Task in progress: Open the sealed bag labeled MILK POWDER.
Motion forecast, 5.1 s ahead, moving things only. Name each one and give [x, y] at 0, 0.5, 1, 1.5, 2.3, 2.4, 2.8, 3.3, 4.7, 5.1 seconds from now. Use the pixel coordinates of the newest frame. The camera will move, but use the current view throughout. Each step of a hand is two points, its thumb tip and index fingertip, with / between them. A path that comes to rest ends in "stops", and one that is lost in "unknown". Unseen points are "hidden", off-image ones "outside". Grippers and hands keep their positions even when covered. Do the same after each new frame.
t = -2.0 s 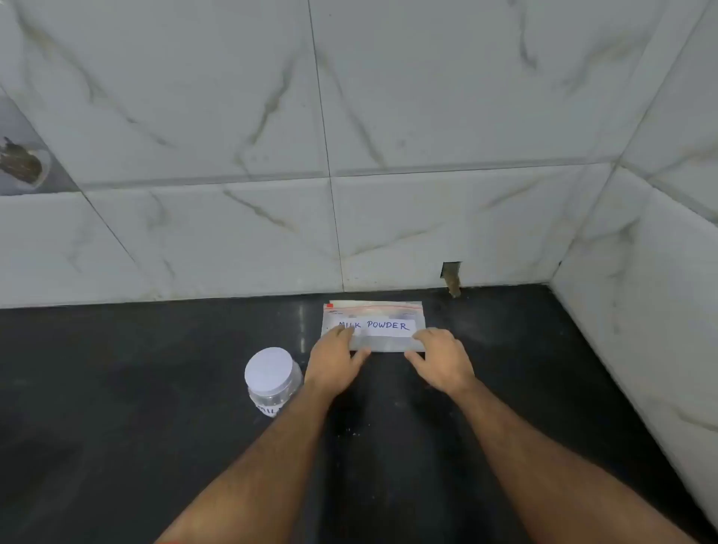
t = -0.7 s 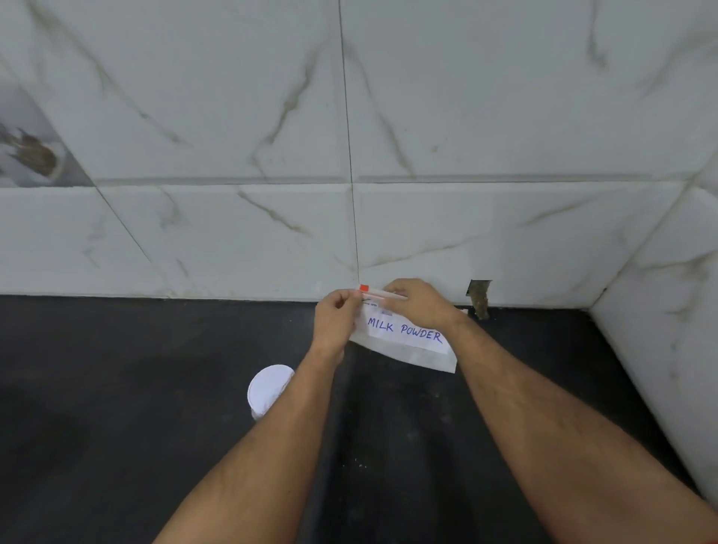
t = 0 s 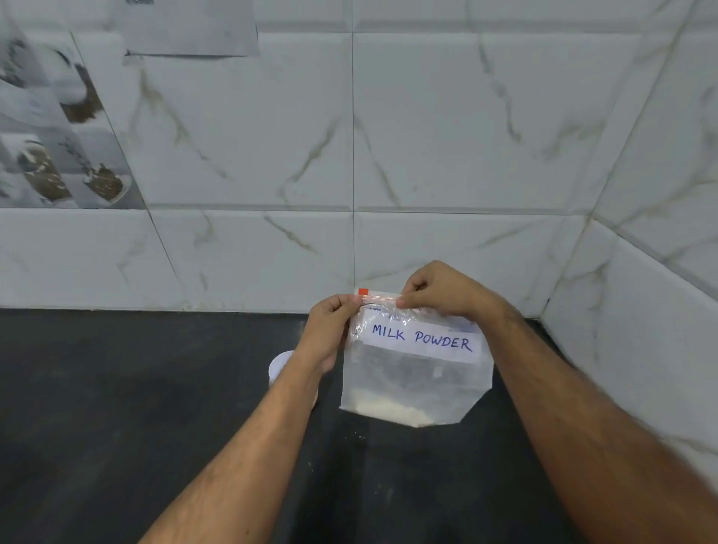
clear zip bag labeled MILK POWDER: [413, 365] [410, 413] [402, 404] [398, 405] [398, 408] [398, 407] [403, 407] [408, 407] [400, 394] [405, 353]
left hand: [360, 300]/[366, 308] [354, 339]/[360, 347] [356, 328]/[360, 333] [353, 331]/[358, 333] [353, 331]/[360, 338] [350, 331]/[356, 337] [353, 331]/[358, 339] [353, 329]/[358, 338] [337, 315]/[342, 327] [329, 288]/[325, 299]
right hand: [397, 304]/[406, 307] [392, 350]/[395, 354] [361, 330]/[363, 336] [359, 330]/[361, 337] [368, 330]/[368, 339] [372, 330]/[370, 340] [390, 336]/[388, 345] [411, 341]/[410, 354] [478, 347]/[478, 357] [462, 322]/[460, 332]

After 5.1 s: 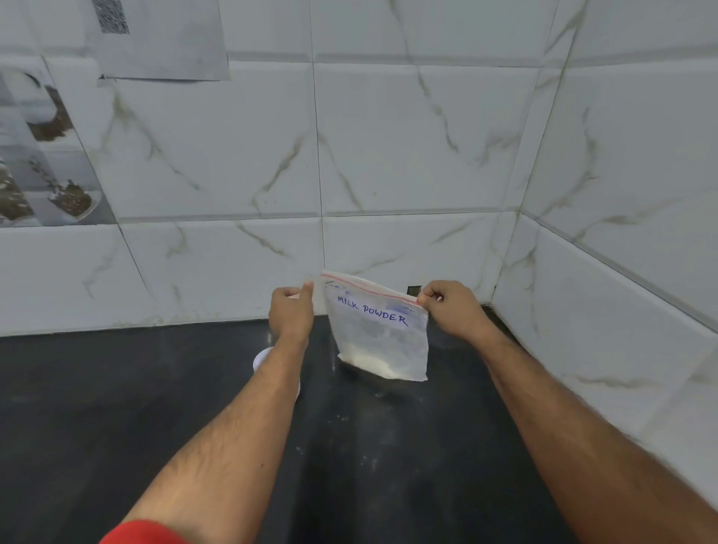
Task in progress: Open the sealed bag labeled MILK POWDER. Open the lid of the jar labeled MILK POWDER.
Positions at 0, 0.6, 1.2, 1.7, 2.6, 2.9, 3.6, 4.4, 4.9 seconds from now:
clear zip bag labeled MILK POWDER: [379, 329] [387, 354] [378, 359] [375, 355] [387, 320] [398, 310] [405, 317] [395, 320] [395, 320]
left hand: [308, 282]/[304, 293] [367, 295]/[365, 322] [363, 314]/[361, 319] [359, 311]/[358, 318] [347, 280]/[350, 279] [368, 270]/[368, 265] [395, 281]/[378, 284] [293, 307]/[289, 309] [257, 397]/[249, 368]
right hand: [424, 299]/[423, 307] [412, 330]/[409, 335] [364, 317]/[381, 325] [380, 319]/[386, 326] [426, 290]/[417, 292] [438, 281]/[424, 279] [421, 289]/[426, 296] [343, 285]/[342, 280] [300, 395]/[303, 364]

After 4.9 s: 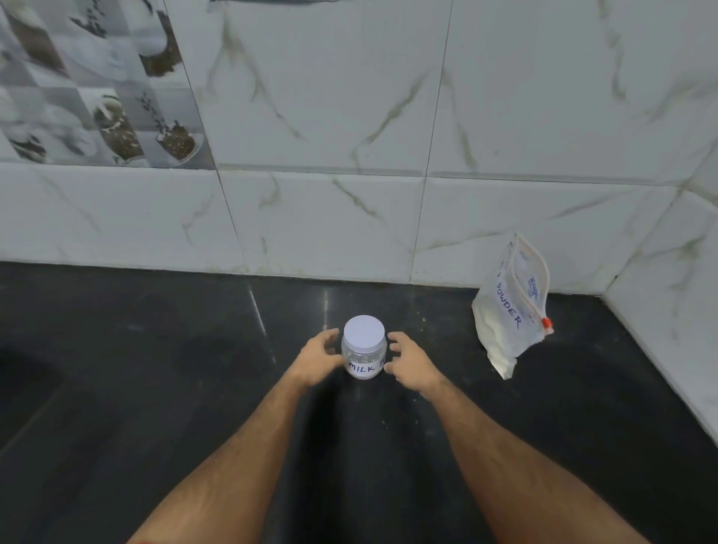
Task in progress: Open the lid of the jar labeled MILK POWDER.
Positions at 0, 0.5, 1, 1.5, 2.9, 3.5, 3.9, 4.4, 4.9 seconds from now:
clear jar labeled MILK POWDER: [363, 358] [362, 355] [392, 326] [415, 342] [435, 346] [428, 345] [420, 345] [415, 350] [421, 344]
white round jar lid: [363, 333] [364, 329] [382, 290] [408, 295] [424, 303] [417, 306] [408, 307] [403, 313] [411, 307]
left hand: [346, 366]/[336, 333] [366, 360]/[354, 327] [379, 295]/[377, 305] [426, 283]/[427, 288] [428, 291]/[421, 287] [412, 303]/[404, 288] [413, 286]/[411, 291] [418, 304]/[411, 295] [410, 301]/[396, 287]
right hand: [388, 369]/[390, 336] [388, 369]/[383, 340] [380, 338]/[403, 305] [414, 334]/[404, 326] [413, 346]/[431, 320] [407, 352]/[433, 318] [399, 356]/[427, 319] [396, 360]/[424, 326] [402, 353]/[431, 321]

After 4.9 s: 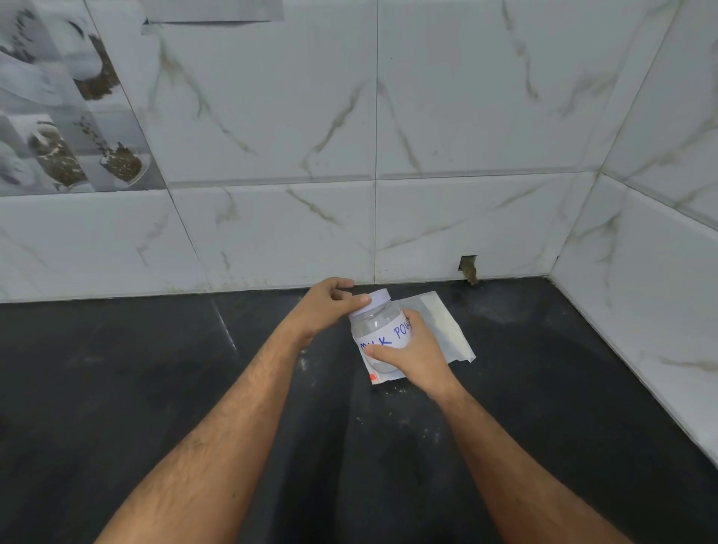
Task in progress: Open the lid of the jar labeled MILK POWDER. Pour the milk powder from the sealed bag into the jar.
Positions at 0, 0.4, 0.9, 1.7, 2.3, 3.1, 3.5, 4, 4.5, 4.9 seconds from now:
clear zip bag labeled MILK POWDER: [432, 328] [432, 328] [432, 328] [432, 328] [432, 328] [432, 328] [415, 333] [426, 326] [441, 310] [455, 313]
clear jar labeled MILK POWDER: [381, 334] [374, 340] [369, 343] [343, 361] [320, 375] [327, 369] stops
white round jar lid: [370, 302] [362, 305] [318, 327] [275, 396] [265, 400] stops
left hand: [368, 296]/[356, 285] [376, 304]/[371, 293] [318, 294]/[326, 316] [268, 399]/[253, 399] [303, 392]/[313, 372] [297, 356]/[307, 345] [315, 335]/[317, 329] [329, 315]/[332, 315] [428, 270]/[421, 287] [436, 291]/[440, 293]
right hand: [365, 346]/[390, 313] [357, 357]/[381, 317] [357, 361]/[380, 324] [338, 379]/[363, 343] [319, 403]/[340, 362] [364, 385]/[368, 366] [358, 349]/[378, 341] [392, 329]/[394, 329] [456, 290]/[450, 299] [466, 283]/[471, 280]

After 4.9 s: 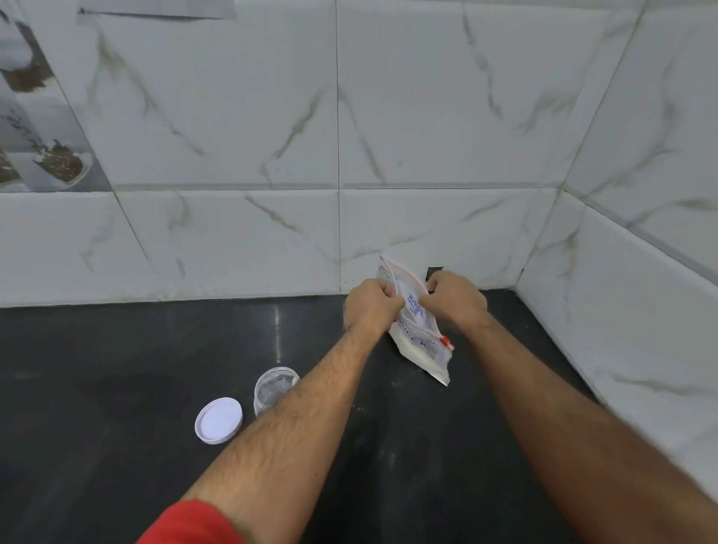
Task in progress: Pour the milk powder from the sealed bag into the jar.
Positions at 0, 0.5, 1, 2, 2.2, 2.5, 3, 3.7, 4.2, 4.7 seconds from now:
clear zip bag labeled MILK POWDER: [418, 326] [428, 340] [422, 348] [405, 359] [388, 346] [378, 318] [372, 298] [377, 296] [382, 298] [382, 306]
left hand: [392, 308]/[396, 310] [383, 292]/[365, 277] [380, 315]/[384, 321] [385, 322]/[387, 317] [375, 303]/[382, 306] [362, 274]/[378, 273] [313, 269]/[323, 257] [312, 293]/[317, 285] [312, 293]/[316, 289] [360, 262]/[366, 262]
right hand: [425, 299]/[430, 296] [444, 278]/[432, 278] [456, 293]/[438, 293] [437, 297]/[429, 300] [454, 278]/[445, 291] [438, 314]/[438, 322] [432, 275]/[427, 278] [428, 251]/[428, 254] [430, 254]/[429, 259] [434, 293]/[439, 293]

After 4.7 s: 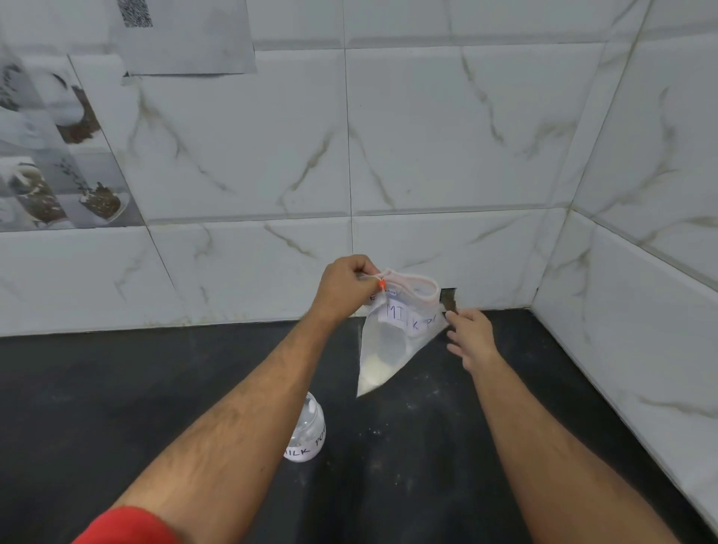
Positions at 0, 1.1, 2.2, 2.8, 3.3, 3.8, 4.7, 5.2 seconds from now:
clear zip bag labeled MILK POWDER: [395, 328] [366, 313] [325, 350] [305, 357] stops
left hand: [372, 286]/[377, 286] [330, 308]/[317, 296] [285, 394]/[272, 401] [281, 408]/[282, 403] stops
right hand: [446, 315]/[452, 314] [433, 318]/[404, 313] [383, 312]/[374, 312] [337, 309]/[337, 314] [398, 299]/[362, 295] [349, 304]/[337, 307] [411, 306]/[344, 301] [321, 328]/[311, 330]

